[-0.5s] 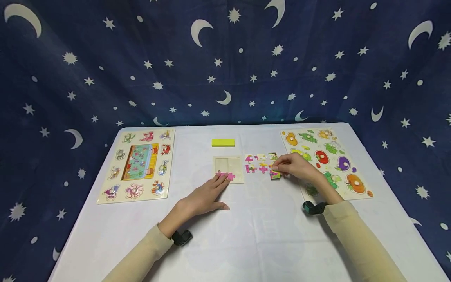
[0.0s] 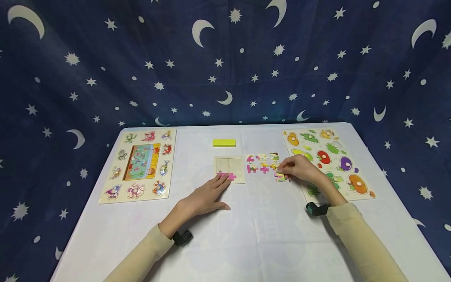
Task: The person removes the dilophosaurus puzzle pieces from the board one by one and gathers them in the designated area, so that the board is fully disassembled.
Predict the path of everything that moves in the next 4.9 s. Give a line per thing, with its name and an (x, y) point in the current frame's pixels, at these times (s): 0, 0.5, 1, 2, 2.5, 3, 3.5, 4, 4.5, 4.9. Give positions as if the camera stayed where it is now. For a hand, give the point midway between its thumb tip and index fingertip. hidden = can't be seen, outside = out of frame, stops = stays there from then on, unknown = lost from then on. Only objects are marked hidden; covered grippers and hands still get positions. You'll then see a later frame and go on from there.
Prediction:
pink jigsaw piece: (231, 176) (231, 176) (231, 176) (231, 176) (229, 177) (228, 176) (247, 172) (263, 177) (267, 178) (266, 179)
right hand: (281, 172) (282, 171) (266, 169) (234, 175) (233, 176) (234, 175) (252, 170) (267, 174) (270, 174) (264, 172)

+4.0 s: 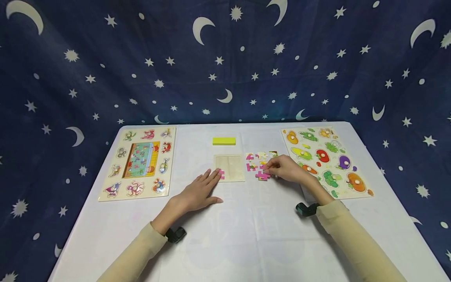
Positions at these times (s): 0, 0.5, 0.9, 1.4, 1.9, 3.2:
left hand: (222, 188) (222, 187) (219, 185) (218, 177) unknown
right hand: (267, 172) (270, 172) (263, 171) (243, 170) (229, 170) (222, 170)

